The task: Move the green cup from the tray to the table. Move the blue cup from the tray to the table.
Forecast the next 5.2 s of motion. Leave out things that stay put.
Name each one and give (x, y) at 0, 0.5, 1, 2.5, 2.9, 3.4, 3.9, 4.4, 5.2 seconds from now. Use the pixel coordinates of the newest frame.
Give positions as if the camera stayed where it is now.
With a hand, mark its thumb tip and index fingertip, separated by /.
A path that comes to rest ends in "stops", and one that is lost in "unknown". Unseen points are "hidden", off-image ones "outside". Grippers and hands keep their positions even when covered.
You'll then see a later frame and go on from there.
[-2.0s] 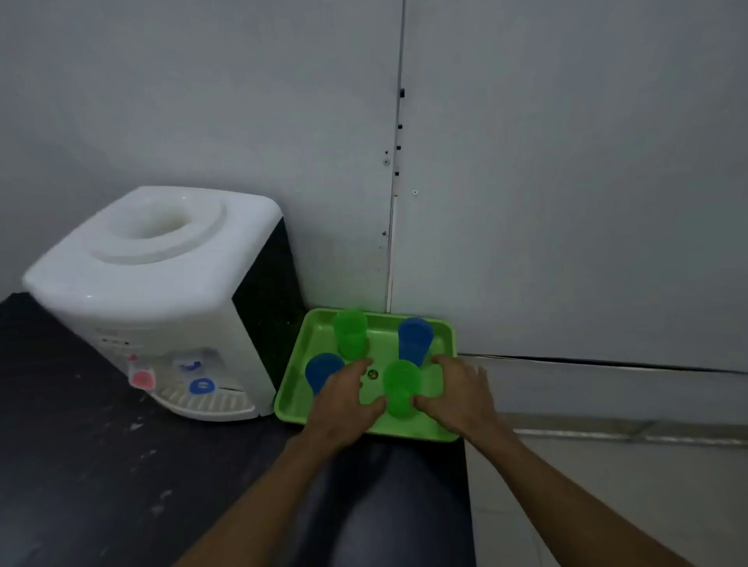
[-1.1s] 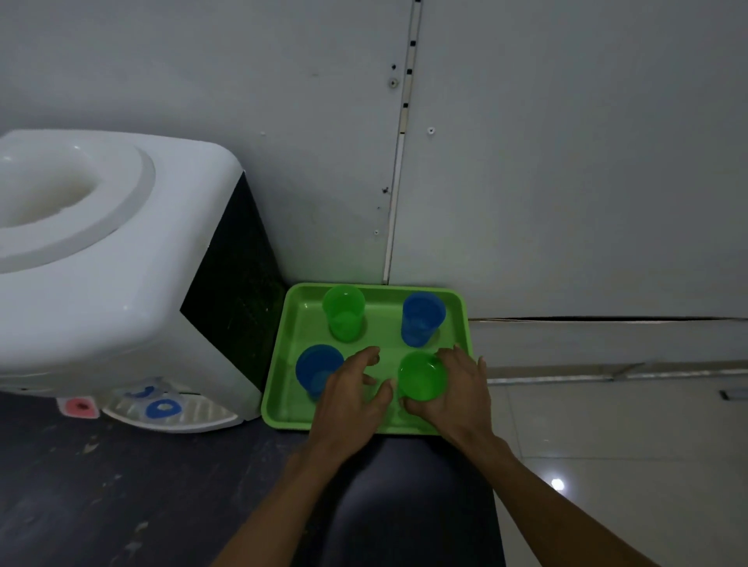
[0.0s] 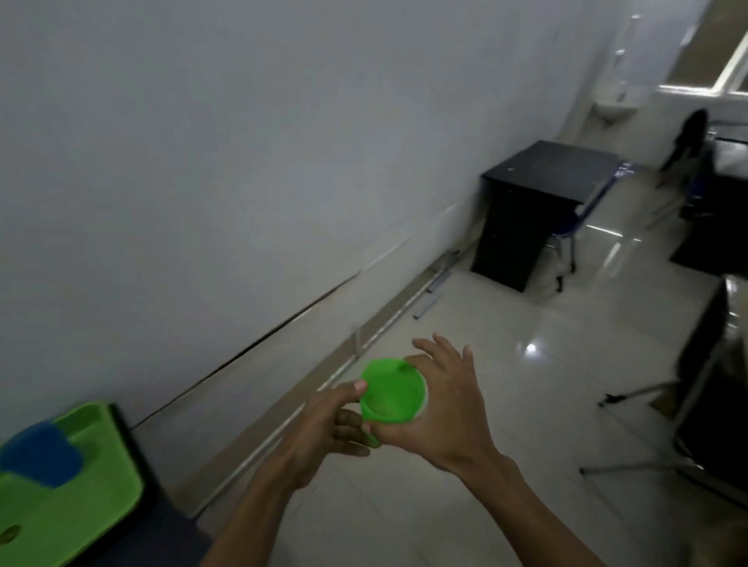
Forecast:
green plastic cup: (392, 395) (625, 399) outside outside outside outside outside outside hidden
left hand: (365, 390)/(377, 399) (622, 371)/(622, 392) outside outside outside outside outside outside outside
right hand: (366, 429)/(395, 364) (624, 407)/(656, 368) outside outside outside outside outside outside outside

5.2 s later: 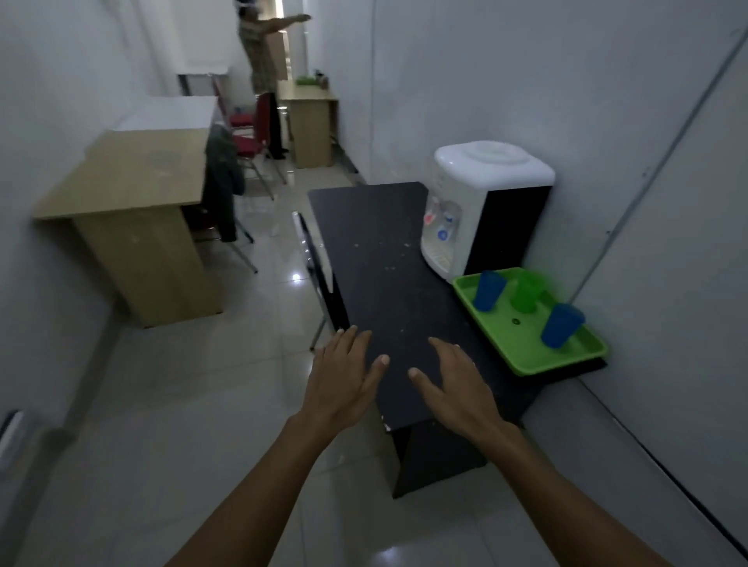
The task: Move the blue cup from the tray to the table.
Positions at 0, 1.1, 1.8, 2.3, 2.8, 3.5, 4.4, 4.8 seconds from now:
blue plastic cup: (489, 291) (489, 291) (491, 289) (497, 274) (509, 259) (675, 463) hidden hidden
left hand: (383, 355)/(369, 329) (498, 287)/(482, 262) (503, 291)/(490, 272) (509, 277)/(496, 258) (510, 260)/(508, 241) (656, 471)/(709, 428) unknown
right hand: (413, 367)/(434, 335) (512, 291)/(518, 296) (516, 293)/(519, 297) (520, 265)/(515, 275) (522, 246)/(506, 258) (729, 466)/(681, 473) unknown

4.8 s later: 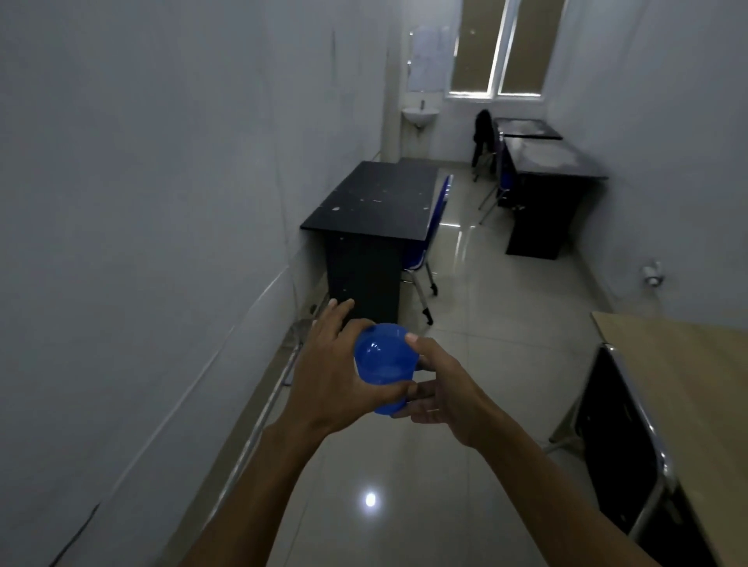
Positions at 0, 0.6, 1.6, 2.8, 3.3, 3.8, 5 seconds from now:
blue plastic cup: (386, 361) (460, 251) (490, 186) (446, 172) (418, 175) (404, 187) (398, 191)
left hand: (410, 386)/(375, 324) (474, 259)/(456, 229) (497, 190)/(489, 174) (456, 172)/(441, 166) (428, 172)/(413, 170) (411, 182)/(397, 184) (405, 188)/(384, 190)
right hand: (403, 339)/(395, 365) (476, 238)/(464, 262) (500, 176)/(490, 195) (450, 165)/(445, 177) (418, 170)/(415, 181) (401, 182)/(401, 189) (394, 180)/(392, 191)

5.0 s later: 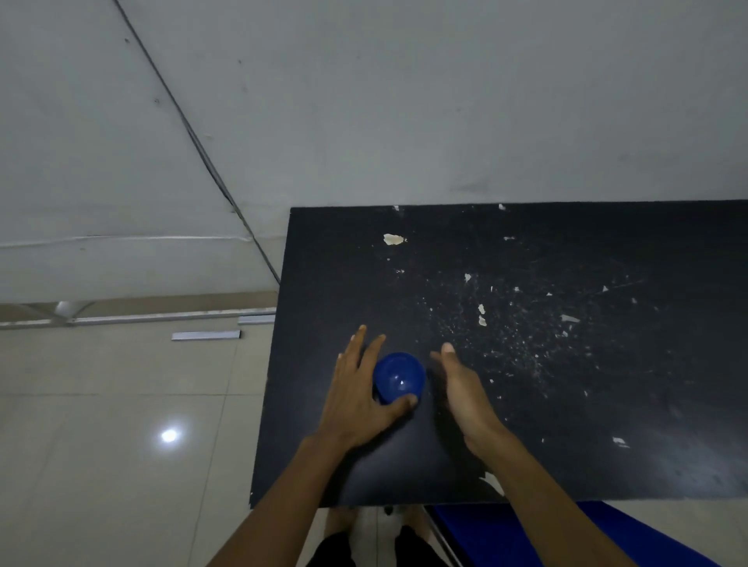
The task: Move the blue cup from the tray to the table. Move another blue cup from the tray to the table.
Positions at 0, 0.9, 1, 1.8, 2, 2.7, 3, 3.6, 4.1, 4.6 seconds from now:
left hand: (418, 398)/(382, 331) outside outside outside outside outside outside outside outside outside
right hand: (445, 345)/(422, 354) outside outside outside outside outside outside outside outside outside

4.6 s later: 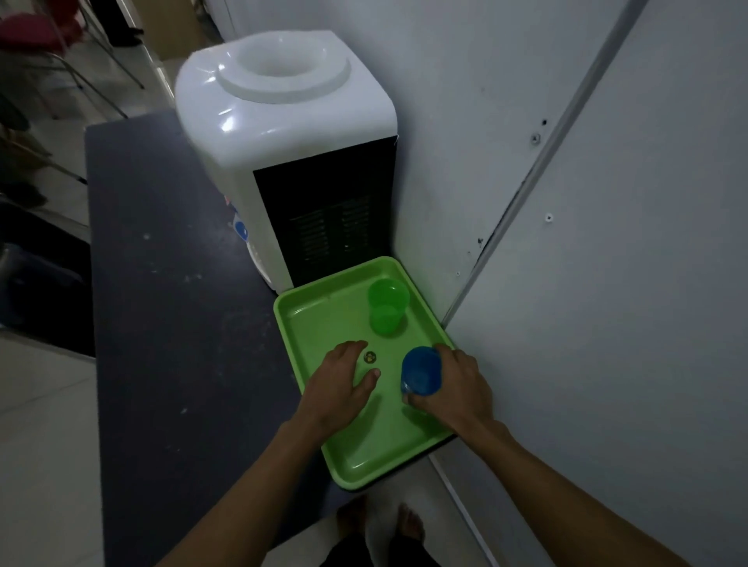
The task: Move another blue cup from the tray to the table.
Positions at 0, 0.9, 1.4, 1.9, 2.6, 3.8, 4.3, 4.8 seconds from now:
blue plastic cup: (421, 373) (436, 382) (522, 466) outside hidden hidden hidden hidden
left hand: (377, 368)/(364, 339) (417, 355)/(423, 371) (522, 459)/(504, 455) outside unknown
right hand: (400, 402)/(432, 352) (413, 409)/(448, 361) (491, 498)/(554, 449) outside unknown

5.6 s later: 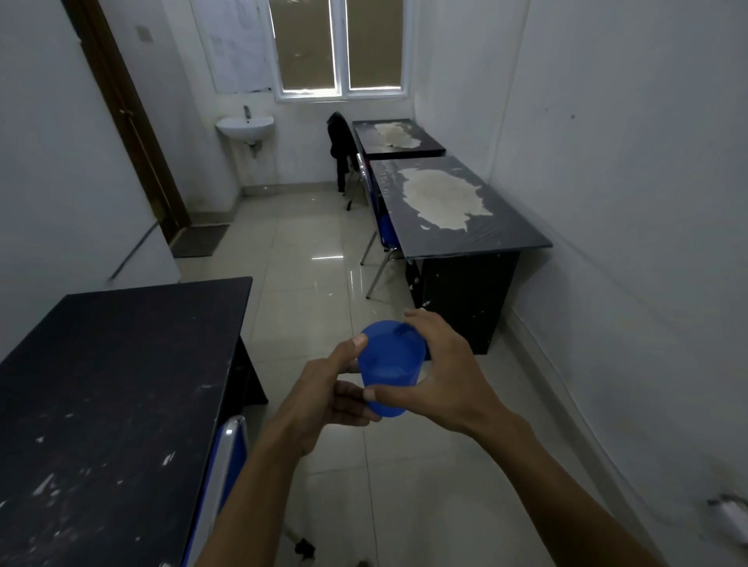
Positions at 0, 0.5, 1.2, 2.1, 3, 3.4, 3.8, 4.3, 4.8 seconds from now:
blue plastic cup: (390, 364) (376, 239) (369, 178) (366, 146) (405, 158) (409, 175) (411, 174) (412, 172) (407, 163)
left hand: (363, 341)/(376, 365) (360, 231)/(368, 259) (358, 173)/(363, 193) (361, 143)/(366, 160) (405, 160)/(406, 171) (410, 178)/(410, 187) (413, 176)/(414, 187) (414, 173)/(415, 183) (432, 153)/(441, 149)
right hand: (365, 392)/(389, 321) (360, 251)/(377, 221) (362, 189)/(369, 171) (358, 157)/(372, 145) (397, 168)/(414, 167) (400, 181)/(418, 183) (403, 179)/(417, 185) (401, 179)/(420, 185) (428, 164)/(444, 173)

